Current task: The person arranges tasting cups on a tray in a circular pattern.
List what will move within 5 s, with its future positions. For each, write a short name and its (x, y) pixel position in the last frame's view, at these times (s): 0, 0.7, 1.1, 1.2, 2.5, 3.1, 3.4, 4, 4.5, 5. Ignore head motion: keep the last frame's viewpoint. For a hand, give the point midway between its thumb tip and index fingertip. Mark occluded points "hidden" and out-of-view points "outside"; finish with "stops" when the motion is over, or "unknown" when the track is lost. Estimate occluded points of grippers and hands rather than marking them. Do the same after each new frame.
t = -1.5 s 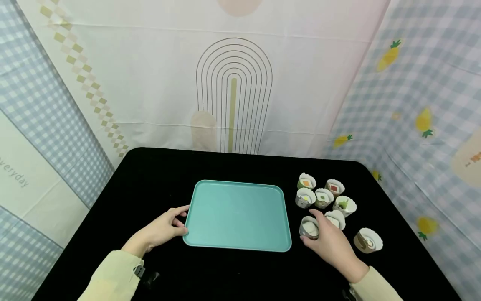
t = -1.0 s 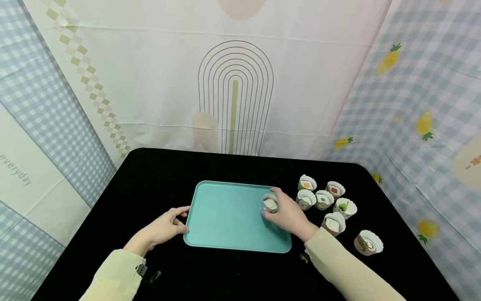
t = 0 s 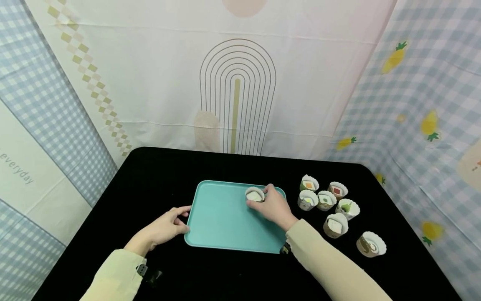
blue paper cup with plain white sample: (255, 197) (246, 188) stops
tan paper cup with plain white square: (336, 225) (336, 225) (336, 225) (336, 225) (333, 223) (315, 216) (282, 207) (269, 206) (265, 204) (262, 199)
right hand: (257, 198) (250, 188) (271, 192) (283, 194) (332, 222) (313, 214) (280, 206) (268, 205) (266, 204) (264, 201)

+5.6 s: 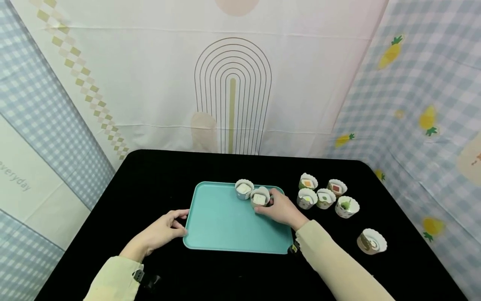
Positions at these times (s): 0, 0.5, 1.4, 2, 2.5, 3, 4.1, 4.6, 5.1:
brown paper cup with smiley sample: (372, 242) (372, 242) (372, 242) (372, 242) (367, 239) (366, 238) (293, 215) (278, 215) (278, 215)
right hand: (262, 203) (261, 202) (319, 203) (361, 222) (362, 232) (363, 236) (289, 213) (275, 215) (278, 217)

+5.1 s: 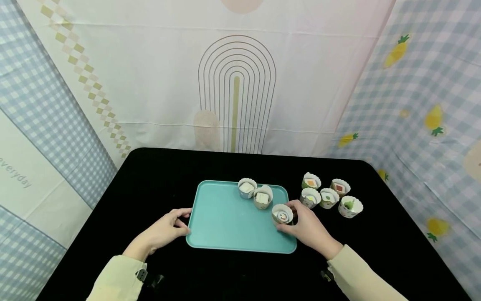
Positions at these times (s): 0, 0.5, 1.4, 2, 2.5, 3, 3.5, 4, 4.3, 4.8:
right hand: (282, 216) (280, 213) (280, 213) (277, 214) (277, 215) (288, 210) (337, 192) (356, 203) (350, 209) (351, 208)

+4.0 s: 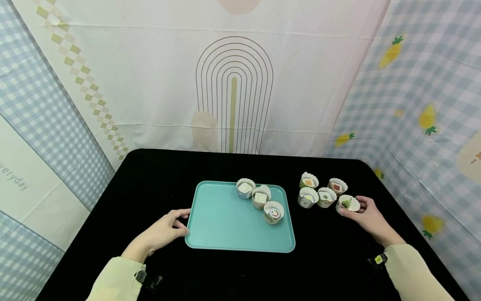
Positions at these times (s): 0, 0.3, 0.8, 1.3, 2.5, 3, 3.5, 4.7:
paper cup with green leaf garnish: (348, 205) (348, 205) (348, 205) (353, 204) (288, 223) (278, 231) (278, 232) (269, 230)
right hand: (353, 202) (347, 208) (348, 207) (353, 205) (285, 224) (277, 232) stops

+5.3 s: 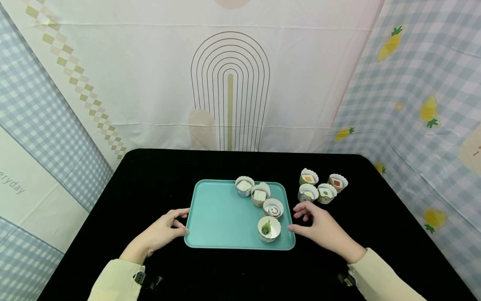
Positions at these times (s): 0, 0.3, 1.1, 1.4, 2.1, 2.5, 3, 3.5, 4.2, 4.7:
paper cup with green-dotted sample: (326, 193) (326, 193) (326, 193) (326, 193) (326, 193) (327, 194) (328, 195) (330, 195) (329, 188) (272, 206)
right hand: (293, 219) (315, 201) (333, 196) (330, 197) (325, 196) (325, 195) (326, 195) (330, 194) (326, 189) (268, 207)

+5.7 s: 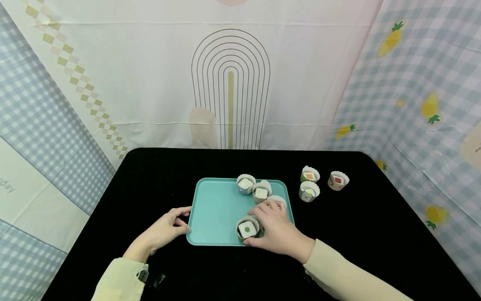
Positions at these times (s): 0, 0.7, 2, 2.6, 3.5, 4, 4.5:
right hand: (248, 228) (281, 232) (286, 207) (320, 192) (309, 194) stops

